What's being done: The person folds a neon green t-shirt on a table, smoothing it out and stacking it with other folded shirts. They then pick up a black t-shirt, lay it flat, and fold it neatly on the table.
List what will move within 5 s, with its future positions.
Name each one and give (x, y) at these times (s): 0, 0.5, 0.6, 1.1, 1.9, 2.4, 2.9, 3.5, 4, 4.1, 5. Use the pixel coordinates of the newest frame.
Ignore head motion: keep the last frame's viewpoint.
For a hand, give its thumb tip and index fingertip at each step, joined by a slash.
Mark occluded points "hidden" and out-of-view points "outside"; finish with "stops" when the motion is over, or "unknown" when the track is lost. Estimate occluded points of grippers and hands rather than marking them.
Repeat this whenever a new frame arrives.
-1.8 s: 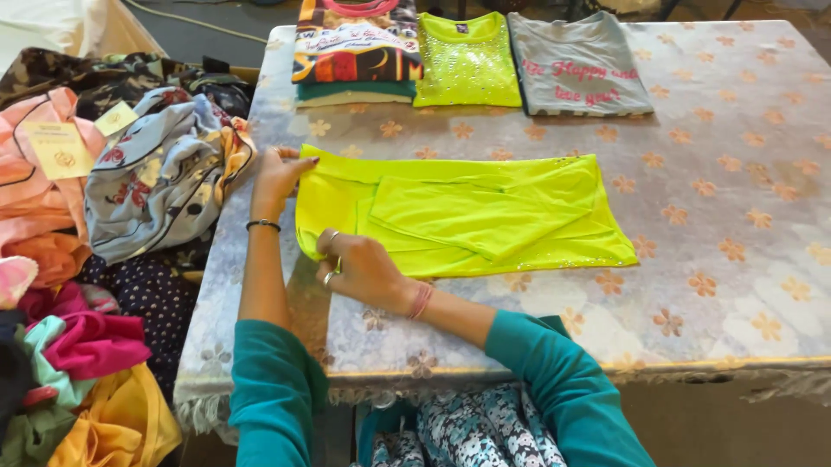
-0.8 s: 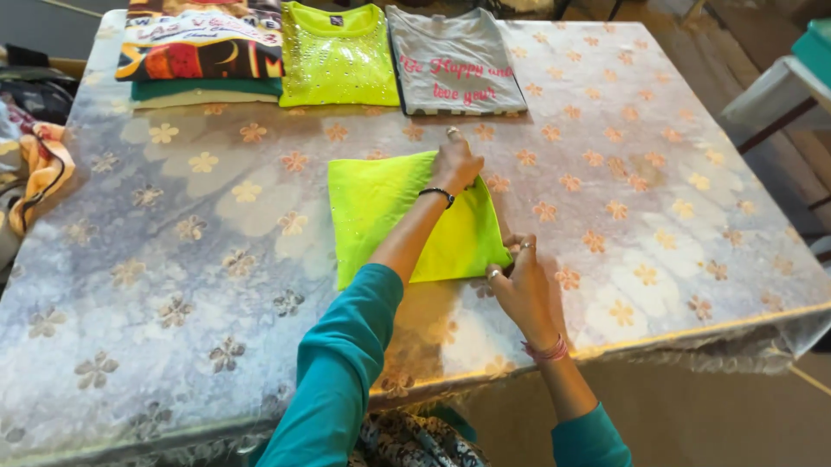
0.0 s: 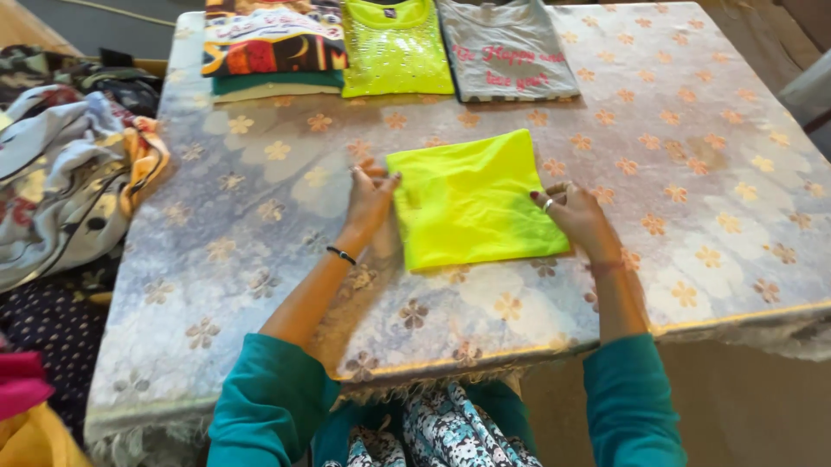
neon green studded t-shirt: (476, 201) (468, 206) (471, 205) (466, 208) (399, 216) (421, 205) (448, 192) (466, 195) (478, 193) (482, 191) (452, 188)
left hand: (395, 174)/(369, 158) (425, 223)/(389, 197) (430, 226)/(393, 194) (420, 231)/(411, 188) (327, 185)/(317, 179) (346, 195)/(331, 183) (378, 208)/(348, 178) (399, 225)/(357, 185) (398, 211)/(380, 187) (379, 189)/(357, 168) (485, 130)/(472, 106)
right hand: (536, 194)/(552, 189) (510, 180)/(540, 174) (513, 180)/(541, 172) (517, 179)/(544, 171) (465, 199)/(473, 193) (485, 182)/(482, 174) (507, 193)/(518, 159) (530, 181)/(538, 170) (547, 183)/(557, 165) (556, 170)/(565, 160) (535, 202)/(565, 183)

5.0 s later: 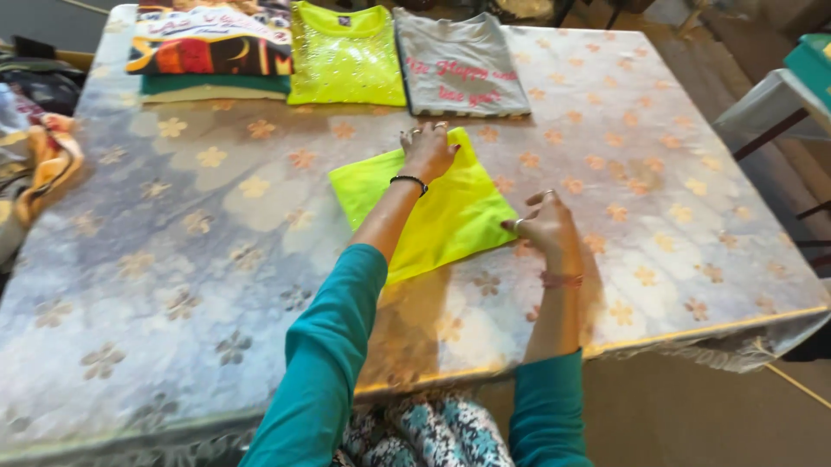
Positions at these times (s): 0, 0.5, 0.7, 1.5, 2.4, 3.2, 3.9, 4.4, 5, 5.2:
neon green studded t-shirt: (422, 205) (438, 200) (431, 191) (354, 255) (360, 235) (361, 229) (348, 231) (358, 229) stops
left hand: (457, 148)/(444, 123) (478, 119)/(474, 113) (438, 91)/(441, 95) (184, 198)/(176, 198) (191, 192)/(180, 190) (223, 223)/(210, 203) (205, 210)/(207, 208) (203, 222)/(206, 216) (215, 222)/(207, 206) (201, 197)/(183, 166)
right hand: (505, 224)/(534, 206) (513, 224)/(526, 215) (498, 216)/(500, 205) (453, 170)/(466, 162) (481, 142)/(491, 139) (413, 170)/(436, 162) (466, 158)/(448, 153) (429, 175)/(421, 160) (382, 193)/(373, 189) (407, 169)/(395, 165)

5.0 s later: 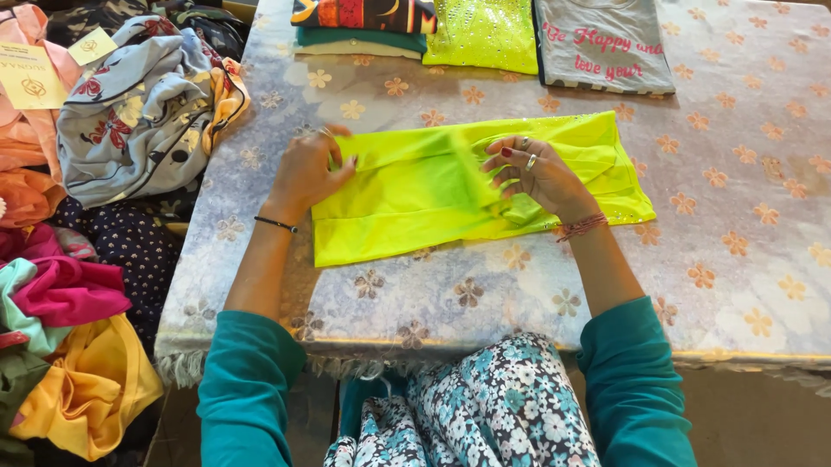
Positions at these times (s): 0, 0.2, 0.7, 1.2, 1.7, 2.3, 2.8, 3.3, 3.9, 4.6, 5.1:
left hand: (352, 163)/(346, 147) (346, 138)/(334, 108) (356, 163)/(332, 128) (332, 139)/(319, 133) (328, 138)/(311, 134) (377, 168)/(365, 149) (401, 228)/(381, 213) (368, 202)/(364, 195) (385, 180)/(372, 161) (448, 257)/(449, 185) (444, 275)/(462, 210)
right hand: (508, 152)/(499, 147) (541, 128)/(528, 124) (505, 164)/(518, 128) (548, 139)/(569, 114) (569, 135)/(617, 105) (507, 141)/(526, 131) (440, 182)/(458, 164) (520, 136)/(511, 130) (517, 151)/(474, 140) (496, 193)/(512, 145) (470, 210)/(478, 160)

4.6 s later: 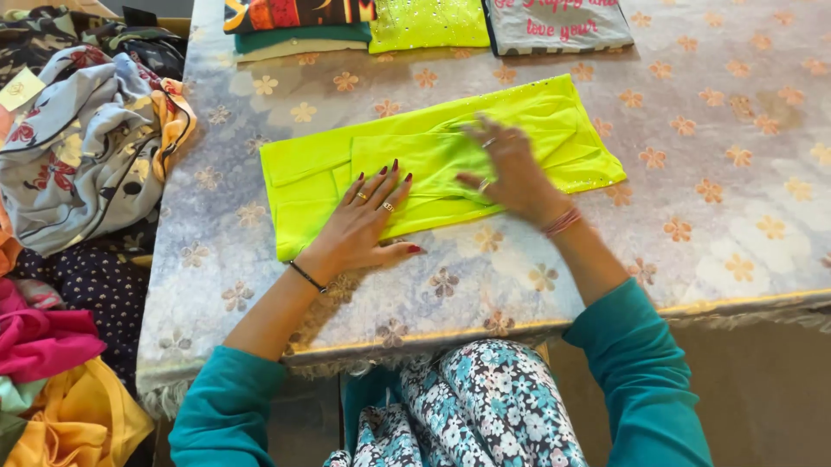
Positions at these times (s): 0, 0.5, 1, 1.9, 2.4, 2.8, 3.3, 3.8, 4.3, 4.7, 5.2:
neon green studded t-shirt: (439, 163) (435, 163) (432, 161) (473, 152) (494, 144) (511, 153) (526, 165) (508, 168) (507, 165) (504, 171) (496, 160)
left hand: (417, 251)/(407, 177) (414, 269)/(423, 201) (386, 209)/(358, 158) (321, 76)/(307, 85) (539, 49)/(536, 43) (553, 50)/(535, 58) (522, 230)/(513, 166) (551, 220)/(539, 172) (609, 205)/(591, 147) (604, 218)/(607, 167) (519, 127)/(507, 104)
right hand: (457, 178)/(466, 126) (433, 200)/(434, 147) (434, 201)/(432, 148) (388, 179)/(392, 136) (594, 156)/(608, 130) (604, 163)/(621, 149) (639, 176)/(665, 149) (589, 160)/(613, 139) (626, 148)/(632, 140) (510, 161)/(516, 121) (538, 110)/(562, 78)

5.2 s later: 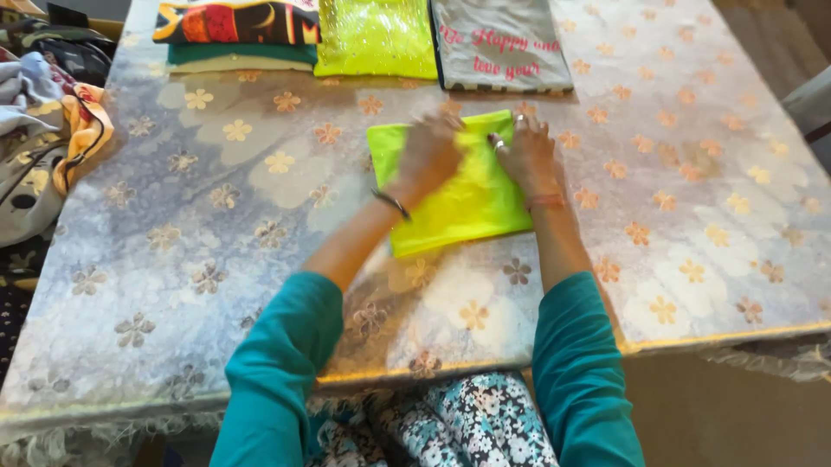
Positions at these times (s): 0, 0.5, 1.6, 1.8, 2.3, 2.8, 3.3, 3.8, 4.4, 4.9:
neon green studded t-shirt: (449, 182) (456, 177) (369, 145) (361, 119) (357, 187) (357, 187) (364, 180) (348, 189) stops
left hand: (471, 150)/(460, 126) (512, 128)/(484, 85) (260, 92)/(258, 69) (278, 162)/(267, 147) (287, 123)/(289, 108) (345, 156)/(316, 114) (314, 140)/(304, 136) (313, 229)/(317, 228) (280, 196)/(267, 215) (372, 214)/(359, 170)
right hand: (491, 136)/(515, 108) (505, 158)/(537, 129) (481, 124)/(464, 96) (450, 161)/(448, 143) (426, 137)/(418, 119) (387, 157)/(406, 116) (381, 199)/(385, 151) (403, 168)/(425, 164) (421, 164)/(436, 184) (407, 181)/(428, 198)

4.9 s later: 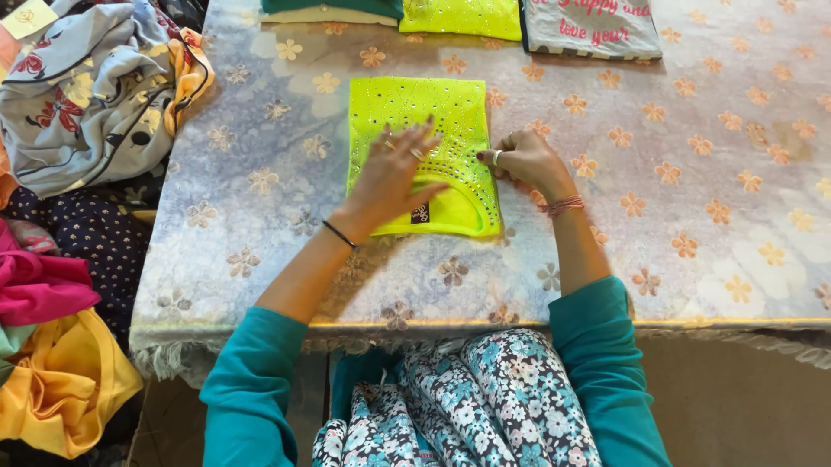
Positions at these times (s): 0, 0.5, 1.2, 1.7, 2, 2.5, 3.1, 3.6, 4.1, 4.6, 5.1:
left hand: (446, 183)/(435, 137) (487, 268)/(499, 203) (492, 278)/(504, 222) (495, 277)/(507, 212) (485, 233)/(495, 205) (409, 102)/(387, 65) (398, 115)/(367, 69) (388, 193)/(346, 119) (367, 238)/(323, 172) (367, 227)/(331, 227) (356, 233)/(338, 239)
right hand: (478, 151)/(497, 169) (482, 135)/(499, 157) (477, 115)/(493, 127) (482, 87)/(497, 104) (492, 82)/(507, 95) (405, 132)/(432, 82) (431, 141)/(462, 94) (450, 191)/(474, 135) (488, 238)/(506, 179) (479, 264)/(484, 205) (479, 267)/(477, 229)

